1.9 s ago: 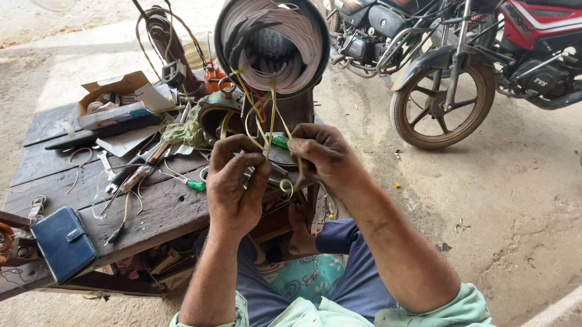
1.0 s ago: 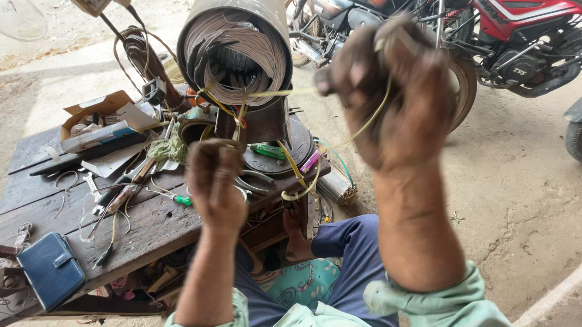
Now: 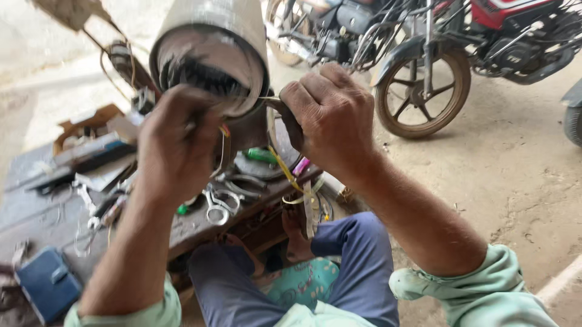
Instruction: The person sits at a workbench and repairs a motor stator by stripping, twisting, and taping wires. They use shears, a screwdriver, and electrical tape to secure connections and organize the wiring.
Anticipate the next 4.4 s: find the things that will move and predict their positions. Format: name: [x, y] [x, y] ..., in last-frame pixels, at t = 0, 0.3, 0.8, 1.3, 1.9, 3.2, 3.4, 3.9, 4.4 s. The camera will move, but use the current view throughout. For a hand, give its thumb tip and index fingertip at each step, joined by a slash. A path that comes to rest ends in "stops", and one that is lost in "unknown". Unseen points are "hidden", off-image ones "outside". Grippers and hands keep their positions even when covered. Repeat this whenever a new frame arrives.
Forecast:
smartphone in blue flip case: [48, 284] [48, 284] [48, 284] [48, 284] [48, 284] [38, 310] [104, 296] [215, 263] [219, 261]
pale yellow binding strip: [267, 98] [228, 97] [218, 124] [252, 154] [263, 126] [279, 133] stops
left hand: [204, 116]/[202, 119] [217, 100]/[212, 105] [210, 157]/[210, 162] [234, 82]/[229, 98] [266, 214]/[250, 197] [98, 298]/[36, 311] [166, 296]/[96, 302] [222, 317]/[196, 272] [231, 319]/[202, 272]
right hand: [285, 89]/[287, 88] [245, 74]/[251, 77] [229, 57]/[234, 63] [252, 173]/[259, 178] [286, 167]/[284, 165] [279, 261]/[275, 250] [243, 278]/[236, 250] [261, 248]/[248, 250] [252, 276]/[248, 248]

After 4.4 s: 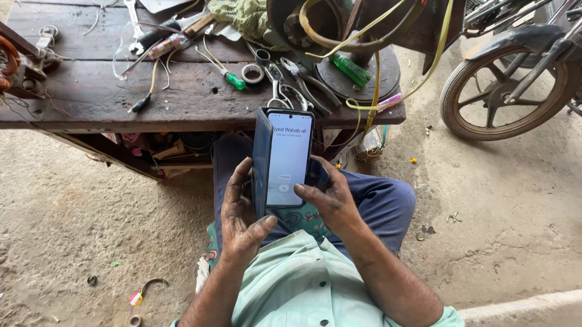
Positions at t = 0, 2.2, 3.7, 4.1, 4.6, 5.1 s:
pale yellow binding strip: [436, 56] [406, 26] [368, 7] [363, 4] [358, 2] outside
right hand: [296, 189]/[297, 161] [434, 70]/[448, 63] [456, 13]/[427, 16] [411, 20]/[424, 12] [379, 51]/[421, 6] [416, 16]/outside

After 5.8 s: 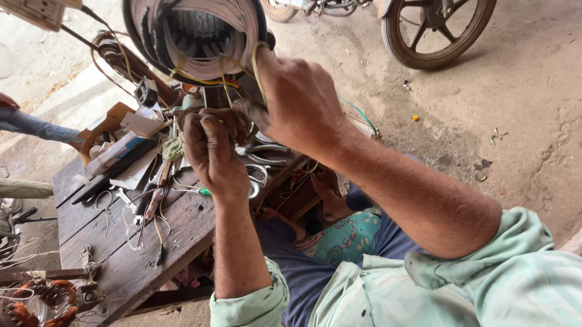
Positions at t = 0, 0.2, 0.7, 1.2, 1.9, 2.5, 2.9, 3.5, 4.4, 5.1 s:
pale yellow binding strip: [238, 69] [235, 79] [248, 85] [244, 86] [248, 85] [241, 95] [235, 92] [235, 84] [244, 75] [248, 77]
left hand: [206, 121]/[222, 127] [212, 117]/[228, 127] [187, 115]/[211, 130] [207, 125]/[230, 142] [190, 122]/[207, 133] [202, 107]/[200, 116] [210, 113]/[202, 118] [212, 111]/[197, 107] [232, 117]/[211, 74] [229, 122]/[208, 77]
right hand: [238, 109]/[261, 73] [246, 112]/[256, 88] [258, 110]/[273, 95] [253, 108]/[267, 97] [257, 122]/[271, 93] [244, 140]/[245, 121] [261, 103]/[252, 99] [250, 99]/[248, 77] [240, 92]/[245, 78] [243, 96]/[244, 78]

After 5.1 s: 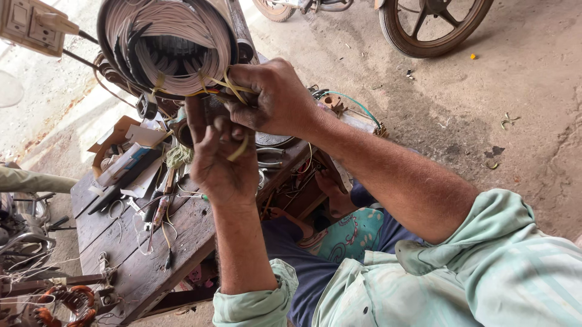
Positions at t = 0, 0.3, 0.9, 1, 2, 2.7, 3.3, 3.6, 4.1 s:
pale yellow binding strip: [229, 86] [229, 86] [228, 87] [227, 87] [218, 104] [225, 89] stops
left hand: [212, 131]/[192, 89] [229, 129]/[201, 102] [226, 119]/[225, 102] [225, 115]/[231, 104] [223, 140]/[221, 130] [189, 94]/[185, 71] [203, 87]/[203, 55] [200, 100]/[205, 66] [214, 130]/[201, 109]
right hand: [227, 105]/[226, 88] [227, 102]/[228, 90] [224, 104]/[224, 88] [222, 103]/[225, 90] [233, 104]/[240, 94] [241, 115]/[236, 92] [244, 114]/[240, 94] [238, 112]/[244, 97] [233, 110]/[241, 96]

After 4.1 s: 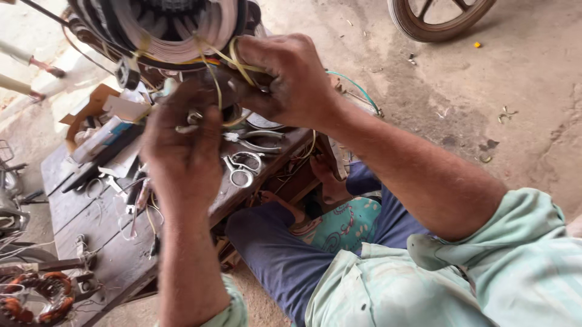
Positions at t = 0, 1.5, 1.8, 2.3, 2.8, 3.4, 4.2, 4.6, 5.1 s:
pale yellow binding strip: [227, 62] [219, 65] [216, 78] [219, 74] [221, 79] [219, 86] [217, 97] [225, 118] [224, 130]
left hand: [211, 112]/[196, 85] [181, 131]/[194, 141] [197, 119]/[212, 121] [177, 105]/[197, 123] [118, 24]/[151, 66] [233, 116]/[231, 102] [222, 107]/[219, 115] [195, 85]/[199, 103] [194, 91]/[205, 112]
right hand: [234, 89]/[244, 72] [222, 86]/[239, 77] [239, 125]/[239, 104] [249, 113]/[252, 107] [245, 119]/[247, 108] [253, 195]/[248, 158] [242, 114]/[245, 104] [203, 74]/[153, 61] [207, 78]/[192, 65]

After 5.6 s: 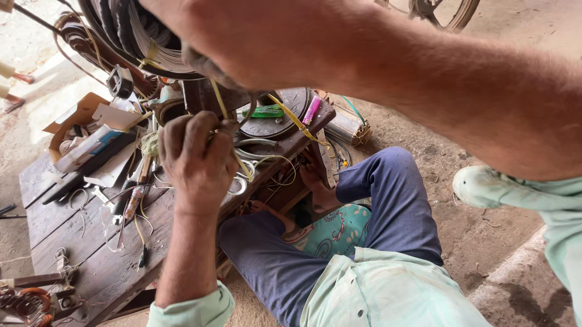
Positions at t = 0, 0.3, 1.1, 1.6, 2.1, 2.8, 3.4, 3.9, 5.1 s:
pale yellow binding strip: [220, 102] [224, 112] [254, 134] [241, 95] [223, 103] [215, 103] [208, 72] [220, 66] [238, 96]
left hand: [230, 121]/[232, 124] [232, 134]/[239, 126] [237, 116]/[242, 113] [243, 110]/[227, 93] [240, 127]/[237, 123] [206, 108]/[212, 106] [137, 133]/[150, 142] [227, 111]/[215, 112] outside/[381, 314]
right hand: [171, 30]/[177, 21] [218, 66]/[218, 73] [236, 60]/[258, 78] [267, 103]/[271, 106] [250, 120]/[225, 92] [233, 100]/[215, 82] [317, 27]/[312, 33] [266, 47]/[281, 61] [313, 236]/[313, 229]

